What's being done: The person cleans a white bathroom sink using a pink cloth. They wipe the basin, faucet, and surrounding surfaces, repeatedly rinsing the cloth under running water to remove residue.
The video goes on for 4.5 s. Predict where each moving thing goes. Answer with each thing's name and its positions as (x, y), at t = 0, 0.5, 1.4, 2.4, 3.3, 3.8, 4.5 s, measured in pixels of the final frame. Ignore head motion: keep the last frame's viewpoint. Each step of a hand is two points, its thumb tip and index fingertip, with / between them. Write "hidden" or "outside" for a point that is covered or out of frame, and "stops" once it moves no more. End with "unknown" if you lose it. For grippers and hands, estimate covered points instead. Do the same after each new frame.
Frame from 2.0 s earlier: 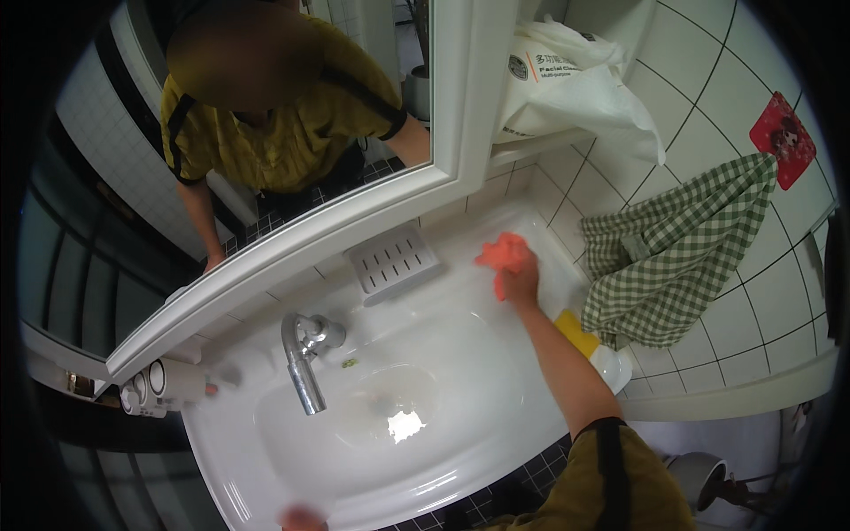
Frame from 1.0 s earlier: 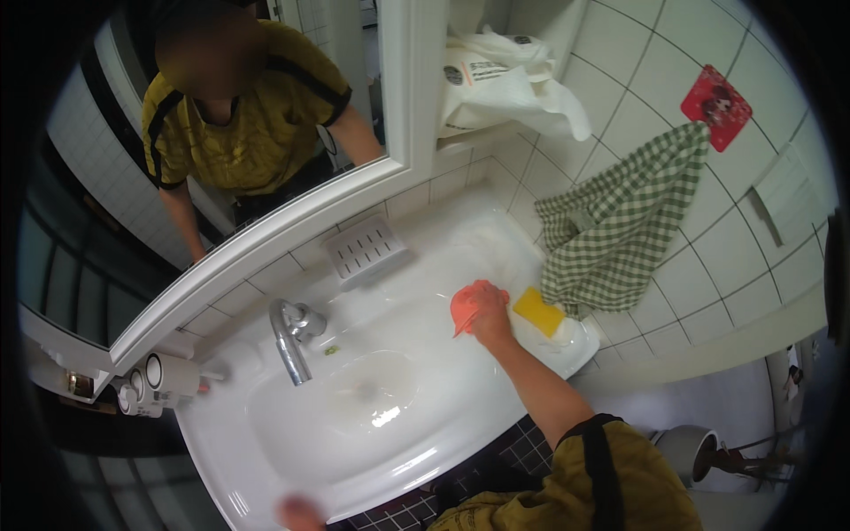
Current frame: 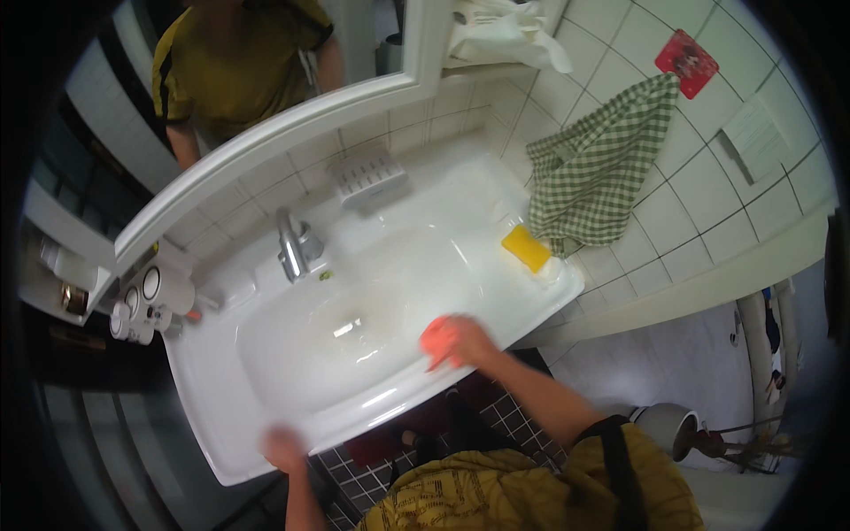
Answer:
pink cloth: (441, 340) (386, 378) (278, 435) (227, 401) (315, 389) (302, 391) (304, 417)
left hand: (282, 428)/(276, 427) (291, 419)/(287, 417) (242, 446)/(235, 436) (247, 442)/(232, 438) (247, 439)/(233, 435) (315, 386)/(294, 379) (309, 414)/(277, 419)
right hand: (448, 356)/(442, 343) (380, 393)/(376, 384) (295, 443)/(275, 439) (238, 414)/(223, 411) (324, 394)/(314, 390) (332, 403)/(308, 374) (330, 330)/(307, 322)

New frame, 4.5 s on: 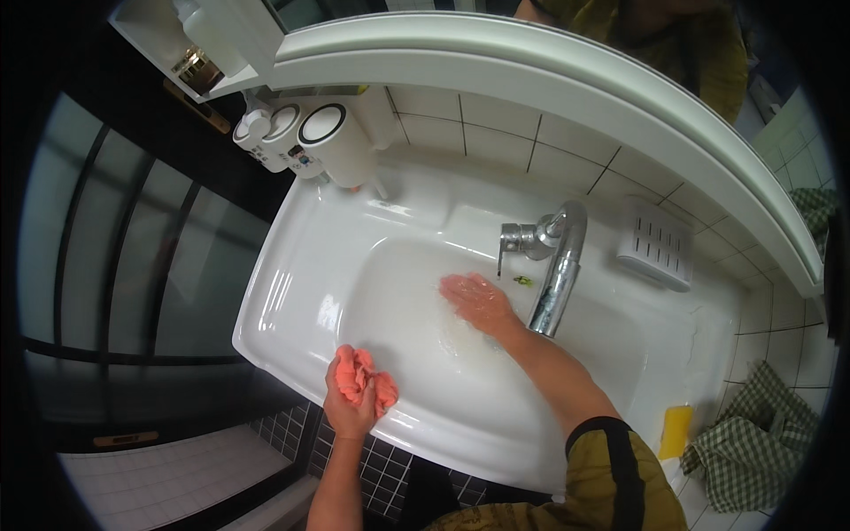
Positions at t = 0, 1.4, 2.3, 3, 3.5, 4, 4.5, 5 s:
right hand: (462, 312)/(450, 287) (363, 346)/(352, 317) (543, 325)/(530, 304) (559, 369)/(550, 346) (440, 381)/(430, 358) (508, 365)/(503, 345) (499, 354)/(506, 333) (501, 411)/(506, 396)

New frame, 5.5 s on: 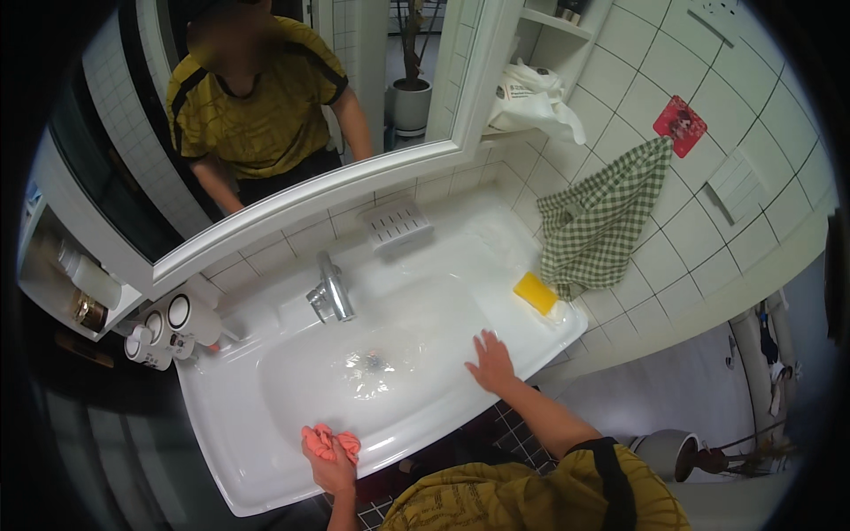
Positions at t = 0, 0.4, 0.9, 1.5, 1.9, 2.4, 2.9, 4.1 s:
right hand: (466, 364)/(477, 337) (479, 333)/(504, 304) (455, 313)/(462, 282) (412, 378)/(403, 356) (389, 422)/(381, 412) (393, 395)/(392, 383) (393, 376)/(388, 362) (413, 405)/(417, 407)

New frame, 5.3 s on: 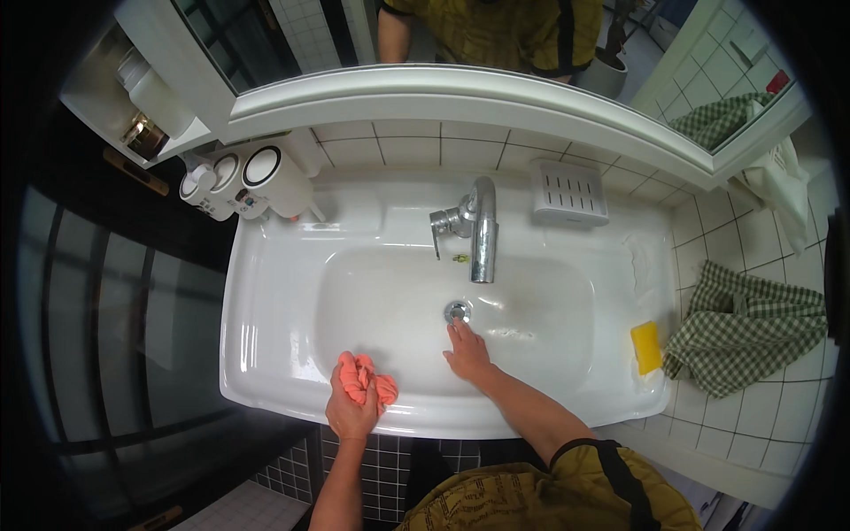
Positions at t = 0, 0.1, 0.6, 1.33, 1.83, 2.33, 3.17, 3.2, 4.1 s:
pink cloth: (365, 380) (366, 379) (464, 337) (451, 319) (451, 319) (451, 319) (456, 316) (454, 318) (433, 312)
left hand: (372, 383)/(340, 362) (373, 382)/(340, 362) (458, 328)/(427, 292) (433, 244)/(424, 226) (433, 245)/(425, 226) (455, 265)/(452, 258) (451, 306)/(446, 294) (447, 311)/(440, 300) (421, 320)/(422, 318)
right hand: (445, 355)/(449, 326) (445, 354)/(449, 327) (475, 311)/(469, 312) (470, 295)/(456, 295) (479, 280)/(459, 283) (471, 284)/(456, 286) (460, 292)/(460, 286) (466, 293)/(470, 286) (439, 327)/(444, 304)

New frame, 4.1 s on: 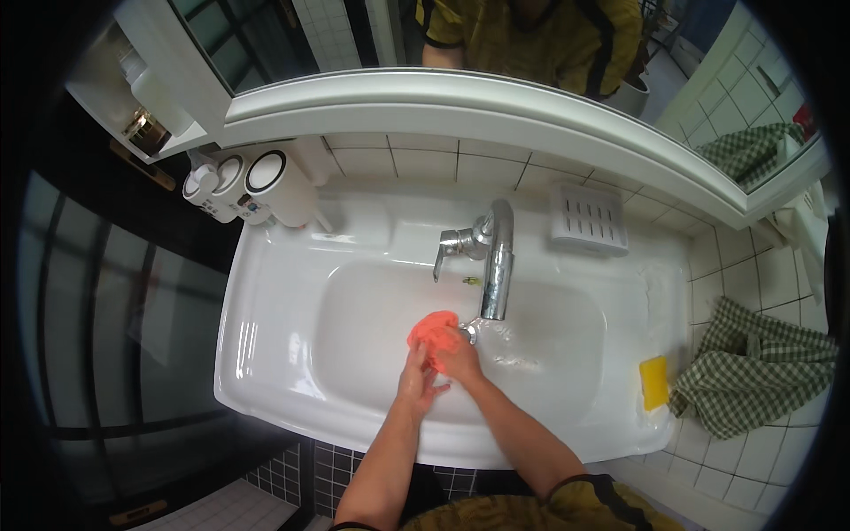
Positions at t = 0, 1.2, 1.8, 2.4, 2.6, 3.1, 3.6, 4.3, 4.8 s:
pink cloth: (434, 336) (446, 343) (445, 347) (432, 336) (432, 334) (430, 335) (432, 333) (465, 340) (443, 338)
left hand: (422, 342)/(424, 338) (438, 307)/(410, 286) (433, 261)/(429, 244) (427, 337)/(432, 334) (422, 346)/(434, 339) (425, 346)/(428, 331) (428, 352)/(428, 338) (435, 362)/(433, 342) (435, 358)/(427, 340)
right hand: (440, 349)/(447, 325) (449, 344)/(460, 332) (449, 347)/(462, 337) (434, 352)/(445, 335) (425, 354)/(428, 351) (422, 359)/(426, 351) (420, 365)/(423, 354) (485, 324)/(498, 316) (467, 325)/(469, 321)

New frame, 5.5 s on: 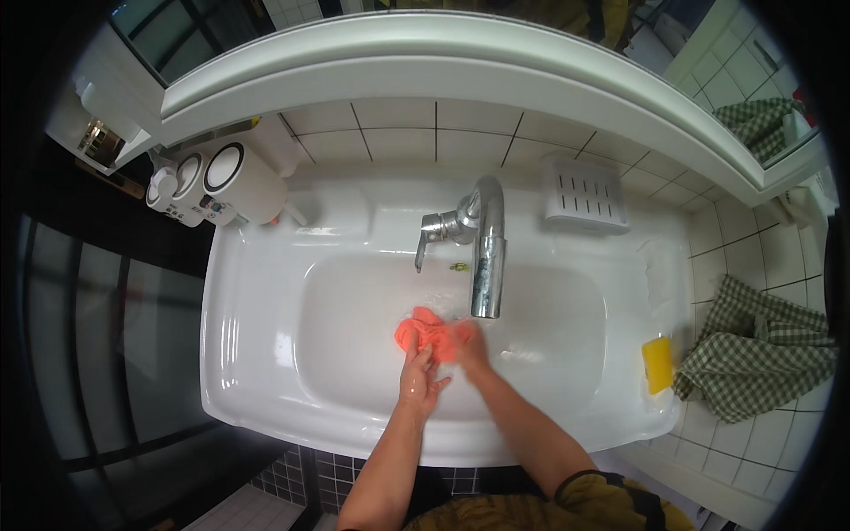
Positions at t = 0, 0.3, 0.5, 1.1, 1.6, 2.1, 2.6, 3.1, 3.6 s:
pink cloth: (430, 336) (429, 340) (434, 329) (443, 315) (446, 315) (415, 332) (420, 344) (447, 332) (453, 324)
left hand: (432, 345)/(417, 331) (429, 345)/(437, 332) (424, 323)/(436, 312) (446, 316)/(450, 302) (451, 319)/(453, 306) (410, 322)/(412, 303) (408, 335)/(425, 316) (444, 343)/(440, 309) (454, 330)/(439, 297)
right hand: (457, 327)/(460, 326) (431, 333)/(432, 328) (430, 341)/(429, 324) (452, 321)/(446, 310) (452, 318)/(447, 305) (461, 285)/(446, 287) (444, 329)/(438, 301) (462, 323)/(446, 286) (468, 295)/(451, 253)

